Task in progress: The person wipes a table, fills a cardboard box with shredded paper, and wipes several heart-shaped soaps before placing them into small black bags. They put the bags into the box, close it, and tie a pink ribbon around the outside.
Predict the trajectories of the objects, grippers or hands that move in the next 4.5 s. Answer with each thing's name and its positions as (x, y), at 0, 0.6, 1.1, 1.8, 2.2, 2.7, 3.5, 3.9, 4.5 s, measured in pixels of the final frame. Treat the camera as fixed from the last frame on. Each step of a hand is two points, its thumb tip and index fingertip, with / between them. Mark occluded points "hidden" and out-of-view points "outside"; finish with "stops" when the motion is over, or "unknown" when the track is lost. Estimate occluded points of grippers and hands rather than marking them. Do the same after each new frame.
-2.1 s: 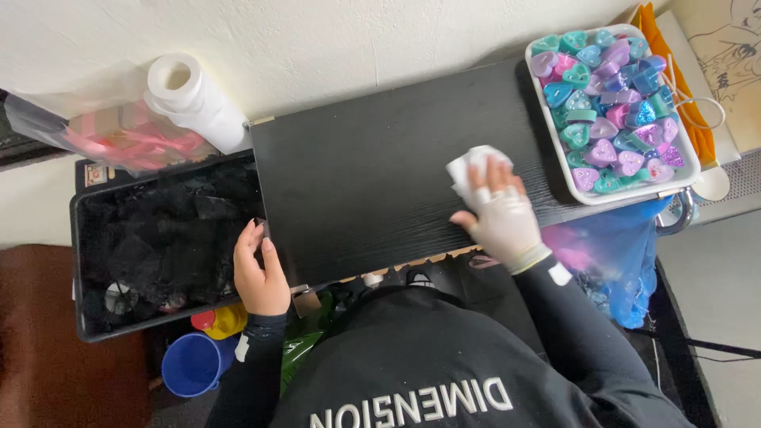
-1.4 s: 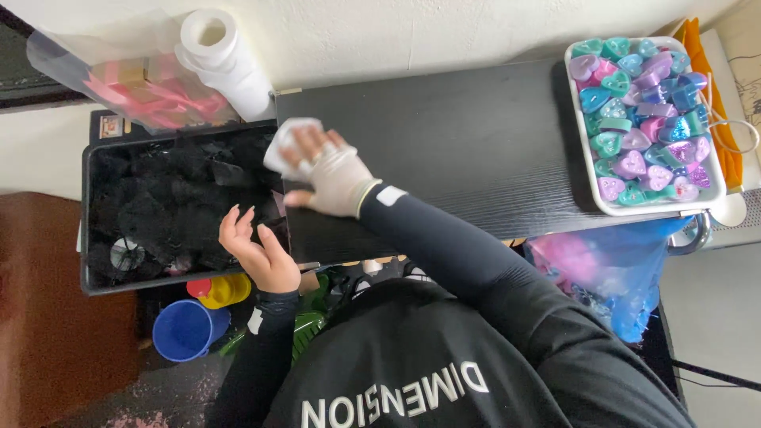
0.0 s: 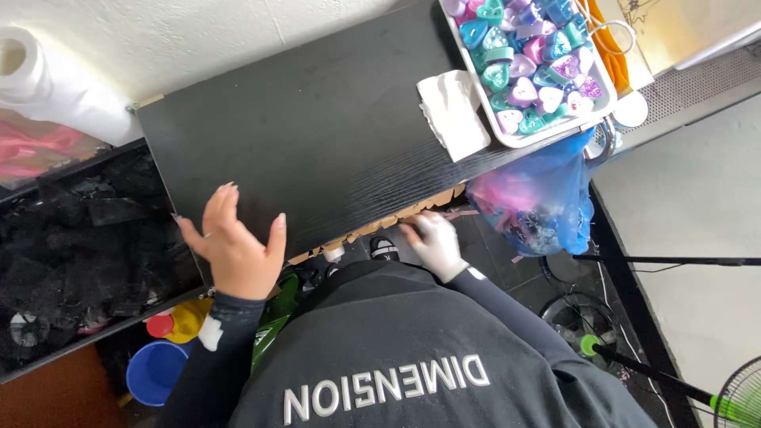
brown cardboard box: hidden hidden hidden (420, 229) (477, 192) (356, 176) (369, 154) stops
blue plastic bag: (537, 200) (537, 200) (537, 200) (537, 200) (537, 200) (537, 200) (537, 200) (537, 200) (575, 219)
left hand: (279, 219)/(231, 191) (293, 216)/(246, 189) (293, 216)/(249, 189) (298, 218)/(258, 190) (302, 220)/(280, 195) (310, 207)/(281, 181) (291, 99)/(301, 73) (397, 269)/(400, 269) (519, 239)/(528, 225)
right hand: (403, 229)/(409, 222) (358, 206)/(354, 192) (371, 210)/(366, 202) (442, 253)/(437, 219) (515, 231)/(517, 182) (368, 232)/(366, 203) (542, 237)/(540, 238) (566, 236)/(615, 218) (448, 248)/(447, 220)

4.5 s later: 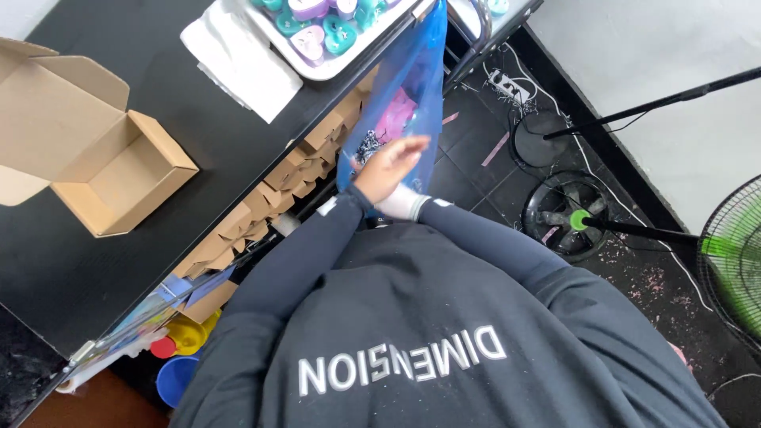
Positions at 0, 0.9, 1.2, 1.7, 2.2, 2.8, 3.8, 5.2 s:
bunch of blue, white and black shredded paper: hidden (396, 147) (410, 124) (391, 134) (392, 134) (381, 145) (391, 139) (392, 125)
left hand: (417, 158)/(425, 140) (369, 149)/(363, 127) (381, 155)/(368, 126) (378, 157)/(368, 124) (395, 163)/(373, 137) (377, 168)/(356, 133) (386, 172)/(362, 125) (363, 171)/(362, 167)
right hand: (360, 193)/(351, 164) (410, 138)/(414, 118) (423, 111)/(423, 97) (397, 147)/(405, 120) (399, 136)/(390, 122) (379, 153)/(387, 133) (398, 101)/(392, 106) (418, 102)/(406, 89)

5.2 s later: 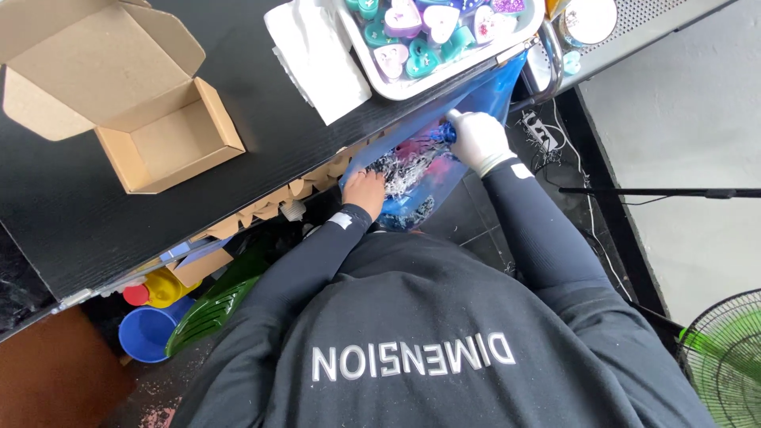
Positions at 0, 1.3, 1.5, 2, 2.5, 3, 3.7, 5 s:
blue plastic bag: (428, 152) (428, 163) (441, 165) (461, 153) (478, 150) stops
bunch of blue, white and black shredded paper: (422, 152) (502, 154) (512, 159) (519, 151) (435, 200) (230, 232) (142, 234) (172, 190)
left hand: (379, 185)/(378, 180) (388, 181)/(398, 166) (413, 174)/(414, 175) (429, 177)/(446, 155) (383, 194)/(421, 155) (246, 216)/(232, 164) (212, 235)/(212, 187) (170, 171)/(197, 150)
right hand: (455, 137)/(446, 120) (493, 155)/(479, 131) (499, 155)/(504, 145) (526, 131)/(516, 127) (429, 208)/(431, 174) (251, 239)/(213, 199) (136, 234)/(54, 218) (155, 223)/(110, 176)

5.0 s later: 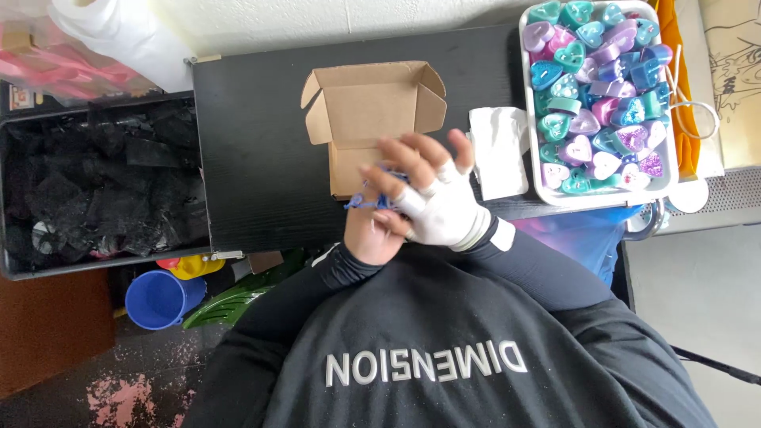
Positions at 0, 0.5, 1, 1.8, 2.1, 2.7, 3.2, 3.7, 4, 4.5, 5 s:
brown cardboard box: (373, 137) (386, 147) (401, 164) (405, 161) (411, 163) (415, 166) (415, 168) (415, 168) (415, 167) (412, 165) (417, 170)
bunch of blue, white and black shredded paper: (380, 193) (390, 168) (399, 187) (405, 192) (407, 190) (419, 196) (415, 197) (416, 198) (419, 195) (406, 197) (414, 196)
left hand: (370, 174)/(398, 166) (418, 185)/(393, 129) (402, 233)/(390, 184) (395, 230)/(382, 207) (401, 235)/(389, 204) (400, 240)/(397, 214) (402, 241)/(395, 219) (396, 240)/(389, 217) (400, 238)/(398, 213) (401, 234)/(394, 221) (403, 227)/(394, 223)
right hand: (372, 216)/(364, 168) (413, 213)/(416, 201) (422, 232)/(434, 204) (428, 233)/(421, 206) (418, 236)/(416, 201) (431, 240)/(431, 215) (425, 239)/(432, 205) (436, 236)/(443, 214) (433, 244)/(437, 206) (413, 246)/(426, 195) (428, 245)/(441, 216)

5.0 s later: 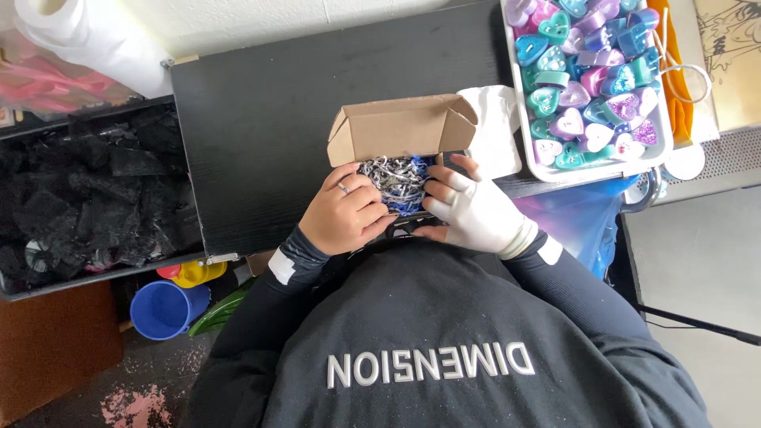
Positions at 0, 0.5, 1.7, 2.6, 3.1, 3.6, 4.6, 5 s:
white paper tissue: (492, 130) (492, 130) (492, 130) (541, 205) (546, 192) (550, 180) (450, 181) (430, 199)
brown cardboard box: (400, 157) (399, 154) (364, 107) stops
bunch of blue, white and black shredded paper: (397, 184) (397, 177) (371, 134) stops
purple heart-shaped soap: (568, 124) (568, 124) (568, 124) (568, 124) (568, 124) (568, 129) (427, 227) (421, 217)
left hand: (393, 216)/(383, 213) (389, 215)/(381, 208) (400, 167)/(380, 132) (451, 192)/(460, 177) (450, 196)/(462, 181) (451, 197)/(464, 181) (410, 217)/(411, 174) (406, 209)/(395, 154)
right hand: (420, 233)/(430, 202) (399, 228)/(405, 207) (511, 171)/(521, 168) (542, 197)/(546, 187) (535, 130)/(582, 117) (535, 146)/(576, 128) (455, 184)/(462, 156) (434, 221)/(431, 199)

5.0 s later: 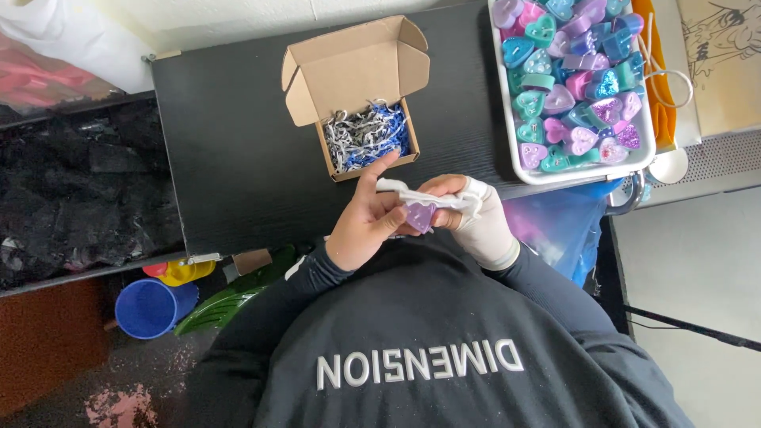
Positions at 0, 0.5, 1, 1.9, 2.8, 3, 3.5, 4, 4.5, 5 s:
white paper tissue: (428, 197) (423, 216) (447, 195) (504, 228) (567, 143) (567, 141) (574, 134) (490, 194) (434, 228) (386, 200)
purple heart-shaped soap: (419, 215) (410, 191) (440, 215) (394, 216) (326, 187) stops
purple heart-shaped soap: (559, 101) (559, 101) (559, 101) (559, 101) (562, 99) (559, 99) (560, 98) (463, 164) (400, 201) (397, 217)
left hand: (403, 208)/(394, 153) (399, 201)/(414, 171) (430, 221)/(440, 189) (408, 238)/(397, 195) (339, 203)/(321, 175) (339, 204)/(320, 172) (339, 205)/(317, 169) (402, 219)/(395, 177) (398, 217)/(399, 174) (382, 219)/(367, 161)
right hand: (431, 220)/(428, 199) (433, 237)/(430, 230) (465, 211)/(427, 166) (482, 216)/(485, 219) (549, 99)/(558, 95) (548, 98)/(557, 94) (588, 95)/(569, 94) (487, 169)/(481, 165) (419, 205)/(421, 199) (411, 210)/(396, 183)

